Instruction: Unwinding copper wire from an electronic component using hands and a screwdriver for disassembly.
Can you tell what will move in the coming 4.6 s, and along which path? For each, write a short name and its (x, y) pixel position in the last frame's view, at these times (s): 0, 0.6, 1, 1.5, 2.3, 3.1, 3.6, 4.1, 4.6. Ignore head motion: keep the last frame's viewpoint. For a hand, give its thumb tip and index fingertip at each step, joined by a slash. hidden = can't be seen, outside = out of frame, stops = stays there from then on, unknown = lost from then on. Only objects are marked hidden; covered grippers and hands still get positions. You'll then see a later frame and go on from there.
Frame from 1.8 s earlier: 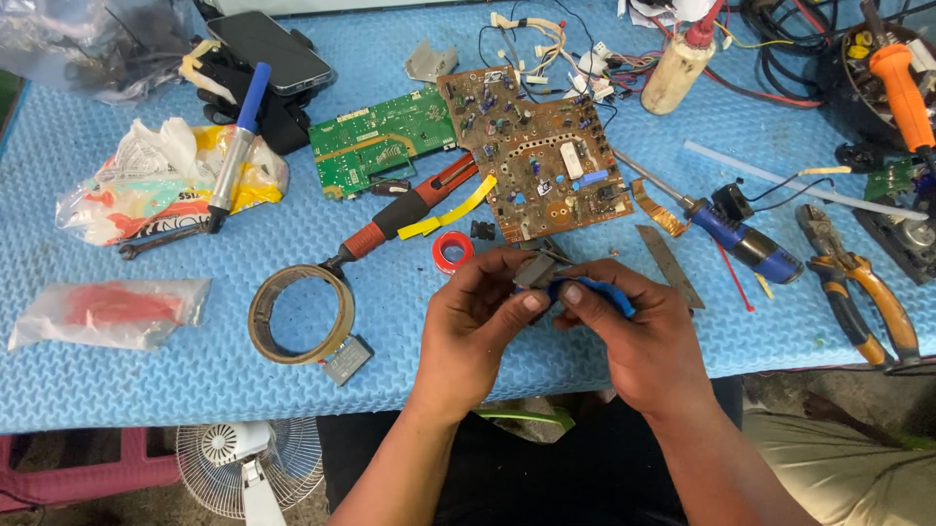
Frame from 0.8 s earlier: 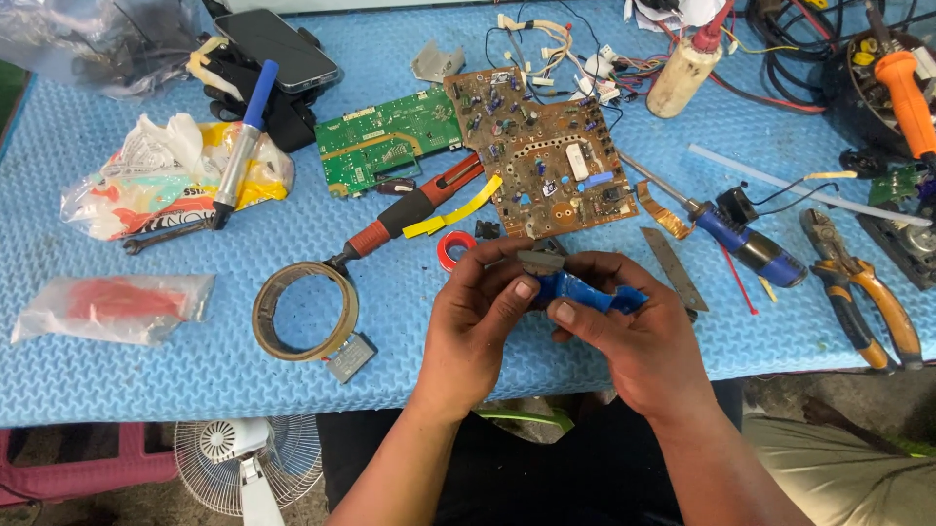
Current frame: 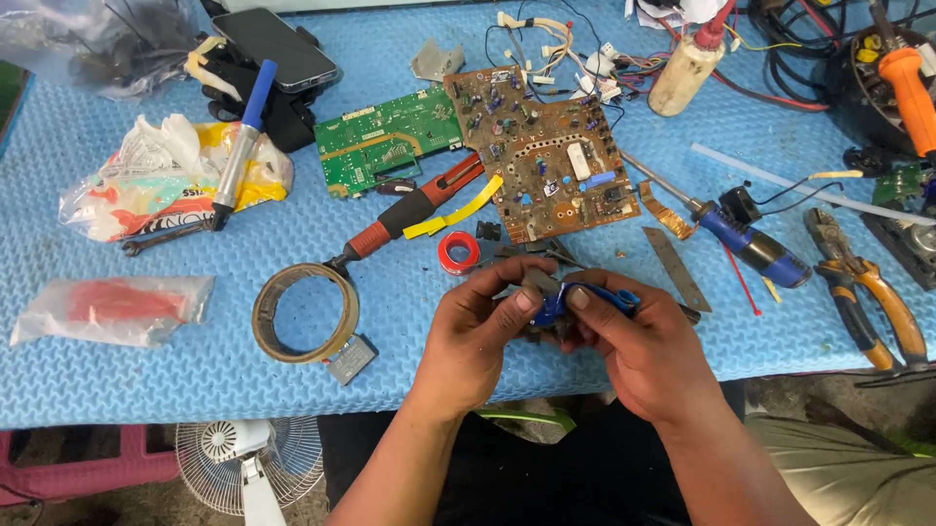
small transformer with copper winding: (540, 292) (549, 280) (552, 271) (538, 284) (546, 283) (536, 270) (528, 286) (539, 276) (537, 275)
blue insulating tape strip: (582, 298) (587, 294) (592, 294) (604, 290) (612, 284) (603, 280) (608, 305) (609, 283) (605, 291)
left hand: (543, 293)/(552, 263) (554, 306)/(545, 252) (543, 287)/(533, 242) (543, 295)/(551, 260) (531, 287)/(549, 246) (527, 292)/(528, 248) (555, 318)/(543, 262) (536, 285)/(549, 251) (549, 296)/(545, 250)
right hand: (576, 290)/(554, 290) (588, 290)/(562, 294) (552, 309)/(569, 268) (586, 287)/(567, 286) (595, 279)/(573, 272) (578, 306)/(581, 261) (555, 303)/(558, 290) (589, 281)/(592, 278) (583, 293)/(580, 290)

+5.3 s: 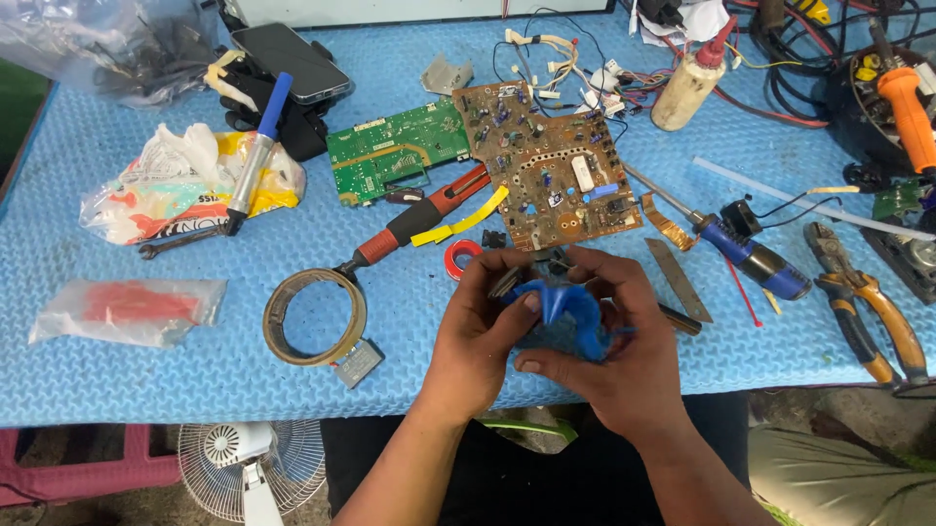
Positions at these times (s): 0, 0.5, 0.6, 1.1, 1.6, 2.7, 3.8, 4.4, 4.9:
small transformer with copper winding: (521, 283) (524, 284) (533, 283) (546, 286) (535, 284) (543, 285) (528, 273) (543, 287) (543, 278)
blue insulating tape strip: (576, 307) (574, 328) (613, 342) (610, 354) (630, 358) (671, 329) (640, 286) (550, 348) (562, 337)
left hand: (533, 296)/(529, 267) (526, 293)/(539, 252) (548, 312)/(545, 253) (539, 301)/(546, 244) (550, 306)/(538, 266) (544, 309)/(537, 256) (534, 289)/(539, 247) (557, 317)/(549, 254) (546, 295)/(545, 237)
right hand: (525, 363)/(575, 256) (560, 309)/(560, 282) (568, 306)/(564, 285) (603, 288)/(581, 280) (589, 304)/(581, 286) (576, 299)/(559, 292) (602, 290)/(578, 275) (582, 291)/(568, 294) (594, 290)/(582, 287)

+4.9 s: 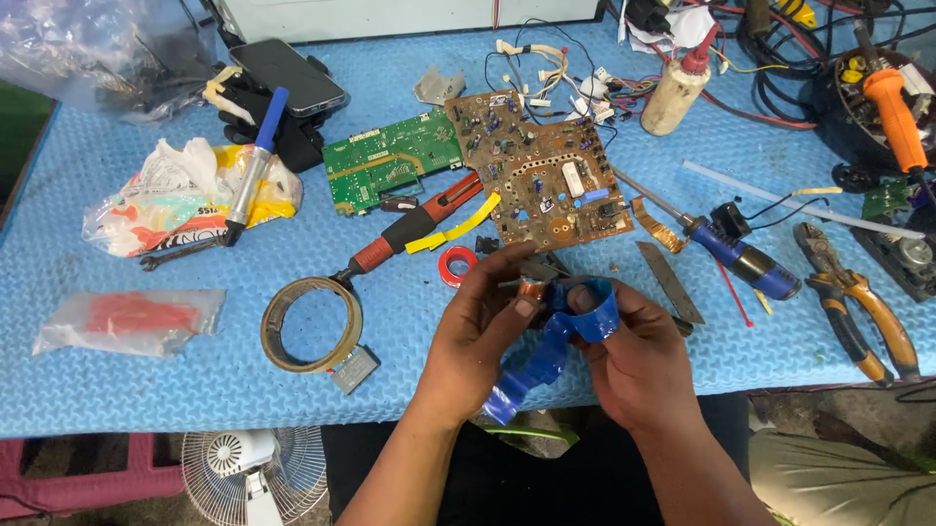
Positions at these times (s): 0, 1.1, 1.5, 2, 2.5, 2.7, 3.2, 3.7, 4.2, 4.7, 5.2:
small transformer with copper winding: (534, 283) (515, 277) (530, 284) (528, 289) (525, 306) (532, 300) (539, 296) (546, 320) (550, 322) (527, 306) (520, 297)
blue insulating tape strip: (554, 342) (556, 344) (556, 341) (554, 345) (564, 354) (561, 360) (570, 362) (580, 371) (587, 364) (562, 371) (555, 361)
left hand: (536, 300)/(534, 244) (514, 294)/(535, 272) (532, 309)/(543, 267) (533, 313)/(538, 260) (539, 333)/(540, 283) (531, 323)/(528, 303) (546, 327)/(535, 263) (563, 354)/(536, 287) (569, 359)/(533, 291) (530, 335)/(517, 279) (518, 334)/(519, 255)
right hand: (585, 295)/(573, 292) (574, 310)/(569, 291) (556, 310)/(555, 284) (575, 307)/(578, 274) (560, 310)/(557, 293) (559, 312)/(557, 300) (578, 301)/(572, 293) (578, 318)/(575, 298) (585, 309)/(575, 288) (566, 321)/(564, 305) (566, 318)/(585, 256)

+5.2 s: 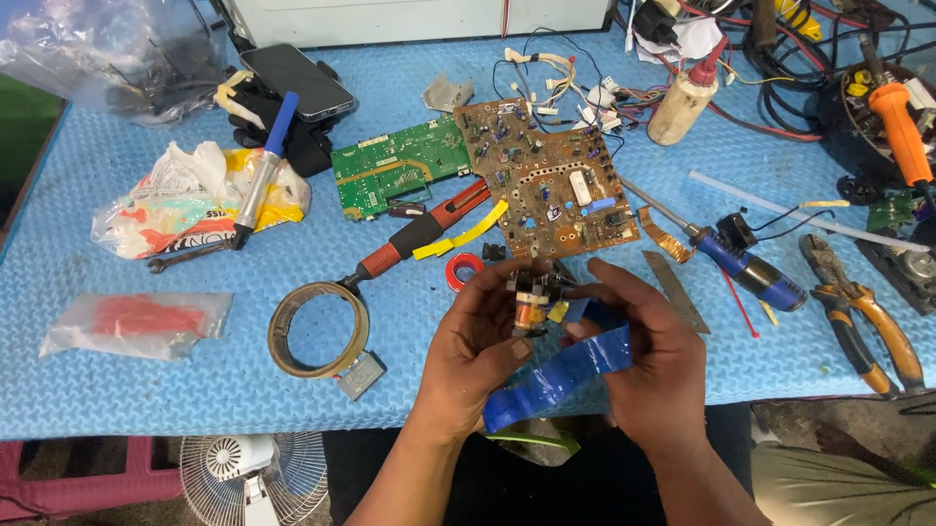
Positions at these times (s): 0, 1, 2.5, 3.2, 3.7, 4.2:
small transformer with copper winding: (531, 307) (500, 283) (513, 288) (485, 274) (465, 293) (525, 315)
blue insulating tape strip: (565, 371) (599, 307) (594, 259) (598, 281) stops
orange and black cutting pliers: (848, 305) (848, 305) (848, 305) (848, 305) (837, 284) hidden
left hand: (529, 344)/(530, 265) (487, 318)/(487, 244) (520, 301)/(511, 245) (494, 293)/(474, 245) (477, 308)/(457, 253) (532, 333)/(531, 281)
right hand: (575, 328)/(595, 267) (642, 267)/(649, 250) (605, 280)/(611, 237) (686, 331)/(676, 304) (817, 310)/(856, 271) unknown

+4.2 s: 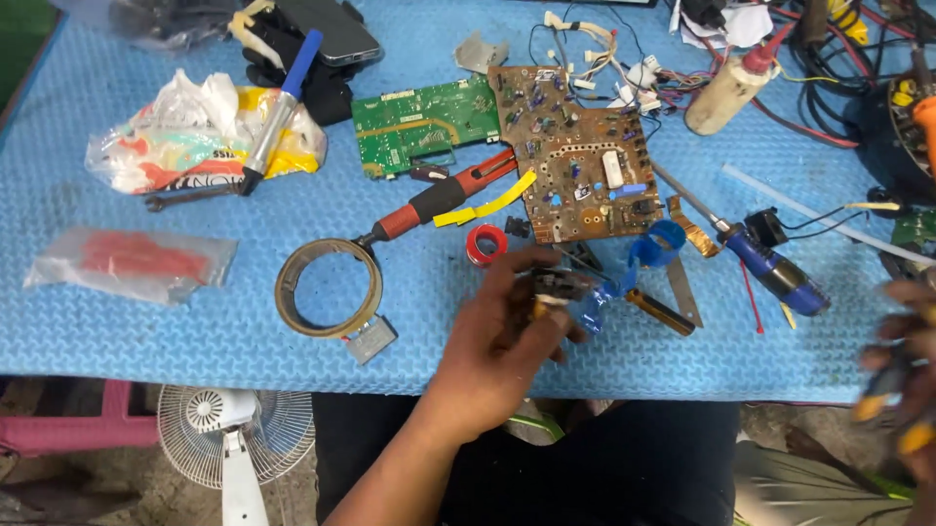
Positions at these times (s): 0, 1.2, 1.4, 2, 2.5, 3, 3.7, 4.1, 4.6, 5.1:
small transformer with copper winding: (553, 292) (533, 302) (532, 303) (542, 306) (526, 276) (514, 270) (552, 276) (562, 287) stops
orange and black cutting pliers: hidden (627, 313) (626, 314) (637, 319) (622, 302) (687, 295) (833, 300) (818, 312) (820, 324) (845, 345)
left hand: (560, 311)/(561, 257) (551, 316)/(558, 259) (551, 318)/(558, 260) (562, 322)/(569, 271) (535, 287)/(535, 234) (531, 283)/(514, 231) (564, 305)/(542, 240) (576, 316)/(556, 246) (582, 323)/(557, 262) (577, 327)/(559, 268)

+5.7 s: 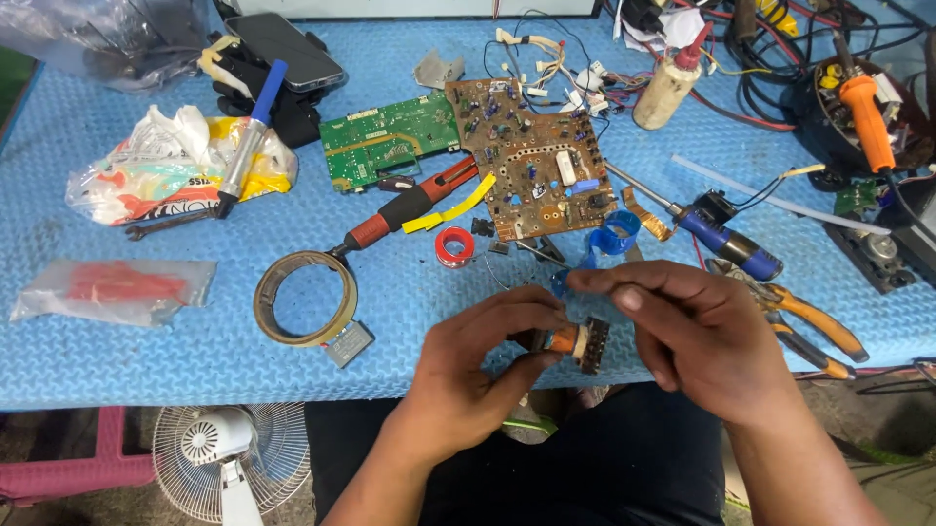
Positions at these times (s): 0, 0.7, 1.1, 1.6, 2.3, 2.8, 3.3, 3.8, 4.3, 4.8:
small transformer with copper winding: (573, 342) (588, 375) (584, 388) (557, 374) (510, 316) (506, 326) (505, 335) (520, 345) (503, 302) (514, 328)
left hand: (550, 352)/(557, 323) (555, 377)/(563, 344) (551, 391)/(556, 354) (540, 393)/(521, 348) (503, 331)/(514, 289) (502, 332)/(509, 281) (505, 325)/(514, 283) (498, 339)/(531, 310) (494, 333)/(495, 297) (495, 334)/(504, 312)
right hand: (626, 296)/(588, 286) (624, 312)/(598, 297) (634, 326)/(602, 312) (617, 372)/(575, 359) (680, 242)/(688, 244) unknown

